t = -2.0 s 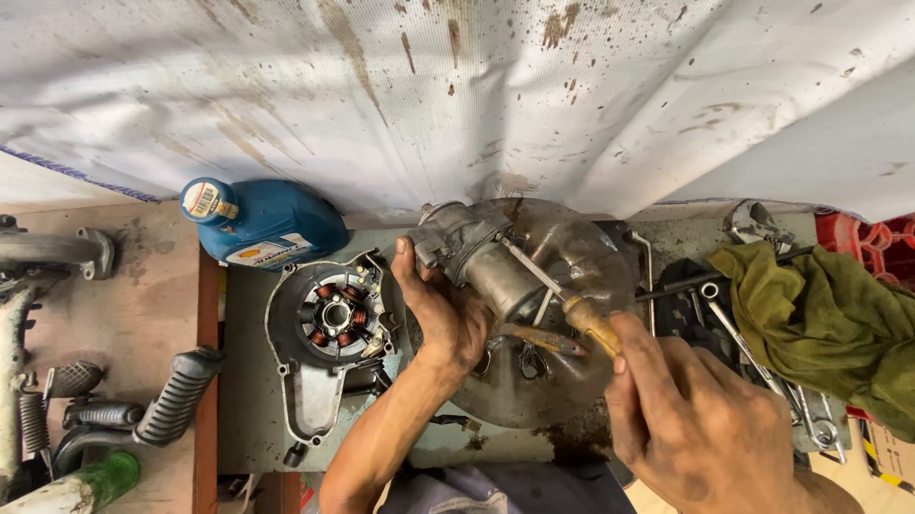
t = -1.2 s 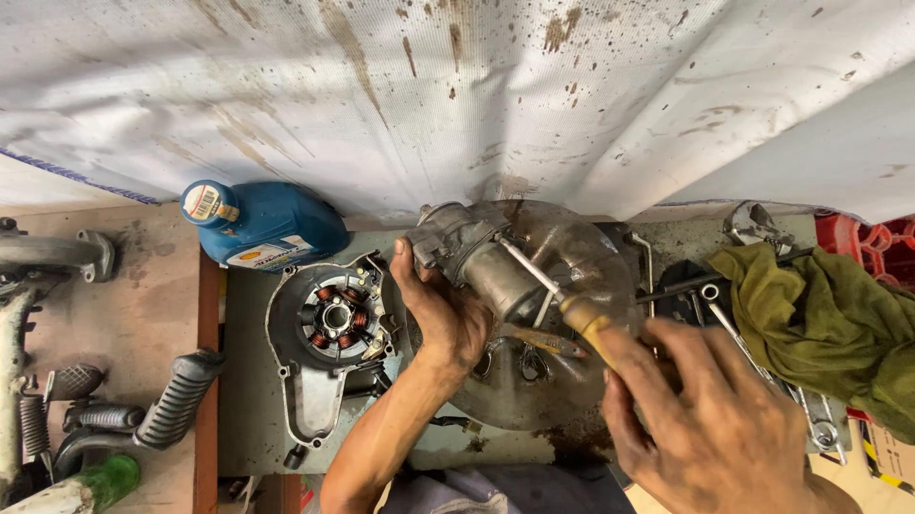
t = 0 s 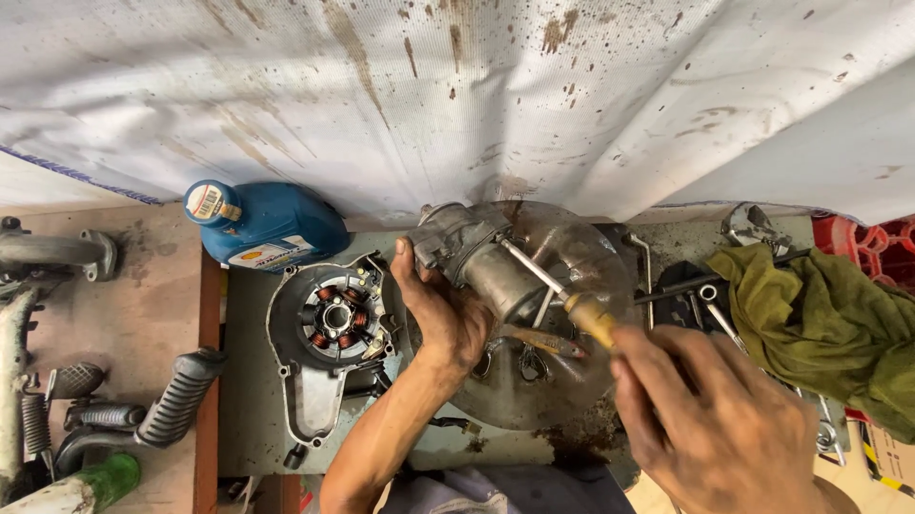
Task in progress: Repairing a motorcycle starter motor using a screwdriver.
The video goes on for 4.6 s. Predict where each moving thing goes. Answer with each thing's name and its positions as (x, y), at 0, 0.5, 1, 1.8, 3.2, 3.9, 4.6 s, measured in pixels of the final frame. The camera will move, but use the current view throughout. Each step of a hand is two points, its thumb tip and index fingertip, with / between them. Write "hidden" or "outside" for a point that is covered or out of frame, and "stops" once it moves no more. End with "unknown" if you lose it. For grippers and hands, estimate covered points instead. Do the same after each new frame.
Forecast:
yellow-handled screwdriver: (582, 311) (584, 313) (586, 314) (587, 315) (583, 319) (591, 315) (609, 341)
left hand: (398, 242)/(454, 222) (399, 244)/(462, 224) (396, 244)/(461, 225) (396, 243)/(457, 222) (394, 243)/(454, 220) (403, 247)/(456, 224) (413, 261)/(450, 224)
right hand: (621, 379)/(624, 332) (638, 368)/(638, 327) (625, 382)/(638, 336) (644, 370)/(666, 337) (629, 396)/(649, 376) (612, 386)/(620, 311) (571, 315)/(580, 322)

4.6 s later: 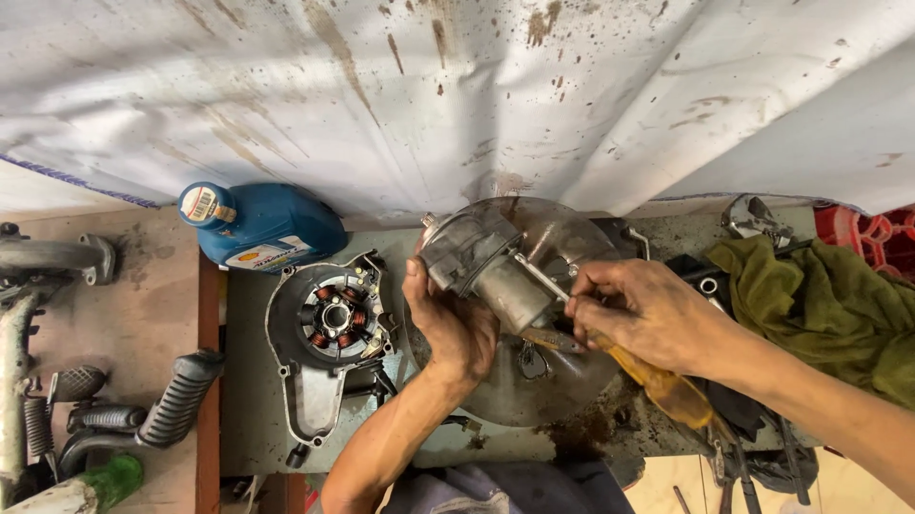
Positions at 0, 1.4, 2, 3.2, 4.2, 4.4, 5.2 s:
grey metal starter motor: (486, 267) (491, 268) (486, 273) (491, 273) (462, 288) (460, 287) (500, 285)
yellow-handled screwdriver: (606, 338) (614, 330) (620, 310) (622, 309) (610, 305) stops
left hand: (408, 261)/(445, 224) (426, 273)/(435, 223) (419, 273)/(432, 230) (425, 270)/(444, 227) (377, 272)/(438, 240) (375, 270)/(435, 236) (413, 249)/(474, 221)
right hand: (567, 313)/(577, 320) (568, 296)/(571, 284) (588, 290)/(574, 272) (521, 271)/(532, 267) (567, 298)/(565, 276) (565, 280)/(561, 255) (527, 377)/(543, 247)

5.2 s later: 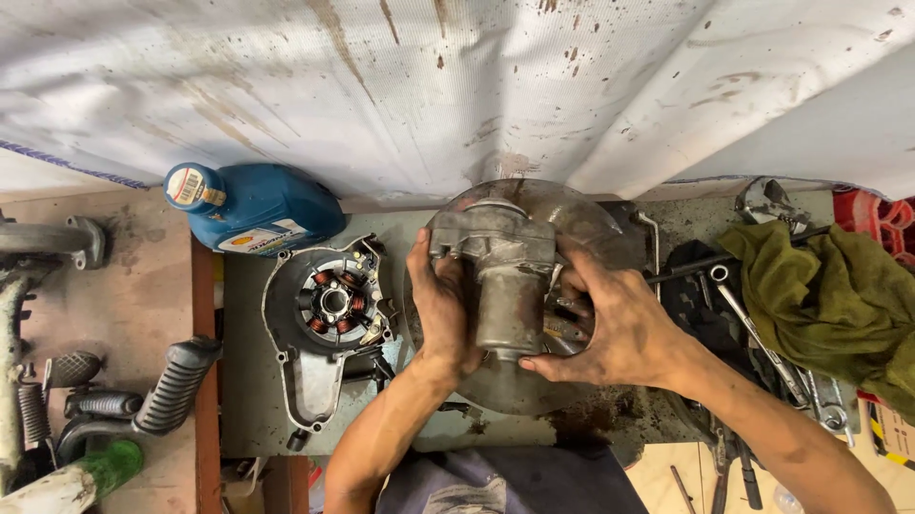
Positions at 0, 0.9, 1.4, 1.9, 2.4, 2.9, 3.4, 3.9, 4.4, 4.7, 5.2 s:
grey metal starter motor: (506, 274) (519, 279) (496, 284) (494, 290) (505, 292) (477, 275) (471, 276) (471, 272) stops
yellow-handled screwdriver: (629, 293) (659, 281) (653, 283) (683, 299) (674, 295) (553, 330) (546, 336) (548, 354) (553, 328) (555, 329) (558, 319)
left hand: (414, 236)/(479, 206) (467, 246)/(511, 226) (464, 238)/(493, 224) (459, 243)/(486, 226) (475, 252)/(488, 226) (436, 250)/(436, 215) (430, 252)/(425, 213) (437, 252)/(423, 211) (436, 242)/(412, 210) (437, 239)/(419, 213) (443, 246)/(412, 215)
right hand: (533, 370)/(551, 234) (542, 354)/(526, 234) (600, 278)/(599, 229) (679, 277)/(672, 282) (678, 282)/(671, 280) (545, 335)/(534, 288) (528, 328)/(521, 281) (545, 333)/(538, 322) (536, 327)/(534, 308) (535, 316)/(547, 315) (539, 297)/(549, 302)

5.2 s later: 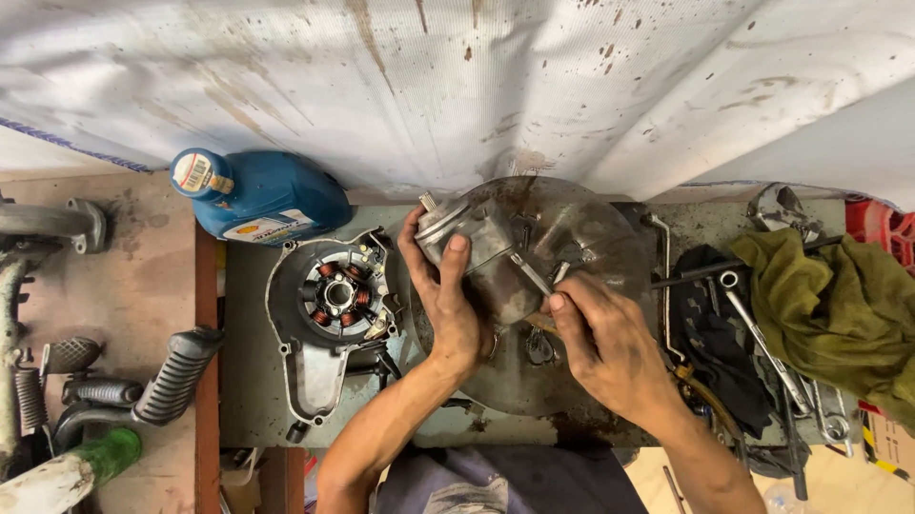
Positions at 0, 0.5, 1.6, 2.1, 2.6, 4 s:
yellow-handled screwdriver: (570, 320) (567, 315) (564, 319) (562, 328) (557, 332) (544, 340)
left hand: (457, 242)/(424, 208) (456, 234)/(419, 200) (468, 234)/(434, 199) (475, 241)/(437, 196) (490, 245)/(455, 201) (473, 227)/(449, 182)
right hand: (553, 297)/(561, 303) (542, 297)/(556, 295) (558, 300)/(557, 293) (556, 314)/(563, 290) (549, 316)/(549, 312) (527, 361)/(522, 321)

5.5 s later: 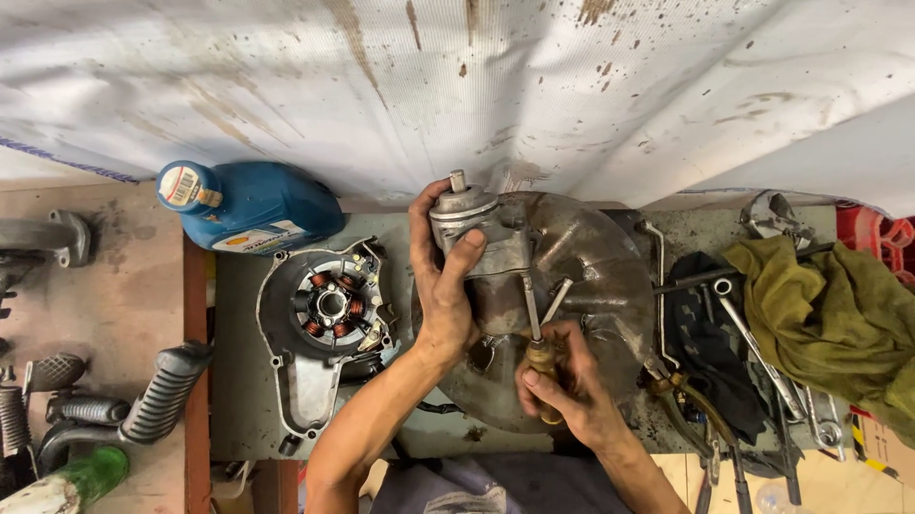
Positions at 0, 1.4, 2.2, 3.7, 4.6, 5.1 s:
grey metal starter motor: (483, 257) (492, 258) (502, 270) (495, 266) stops
yellow-handled screwdriver: (539, 350) (541, 351) (563, 367) (547, 363) (537, 353) (543, 351)
left hand: (481, 240)/(450, 185) (492, 243)/(459, 184) (503, 257)/(471, 197) (487, 259)/(467, 190) (489, 258)/(457, 197) (492, 265)/(459, 201)
right hand: (536, 375)/(533, 356) (526, 370)/(532, 346) (601, 341)/(559, 348) (558, 336)/(528, 358) (547, 336)/(553, 319) (533, 343)/(557, 335)

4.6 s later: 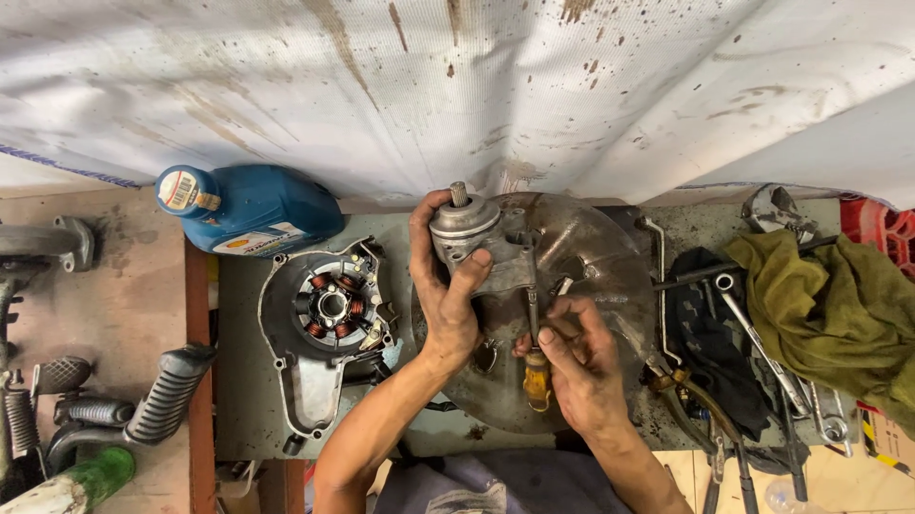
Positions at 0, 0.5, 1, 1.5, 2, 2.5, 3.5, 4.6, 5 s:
grey metal starter motor: (486, 266) (490, 268) (497, 276) (497, 276) (499, 271) (503, 275) (499, 275) (498, 299) (527, 307)
yellow-handled screwdriver: (536, 350) (542, 348) (585, 350) (577, 343) (576, 342) (579, 340) (576, 352) (574, 336) hidden
left hand: (484, 255)/(453, 195) (488, 262)/(454, 199) (497, 275)/(455, 209) (506, 275)/(458, 209) (497, 261)/(466, 205) (513, 272)/(465, 211) (505, 270)/(461, 209) (468, 267)/(474, 223) (497, 306)/(477, 231)
right hand: (545, 332)/(551, 316) (532, 340)/(556, 332) (550, 314)/(554, 288) (536, 311)/(549, 290) (539, 307)/(544, 295) (544, 306)/(552, 299) (540, 315)/(548, 303) (544, 355)/(558, 278) (518, 363)/(557, 314)

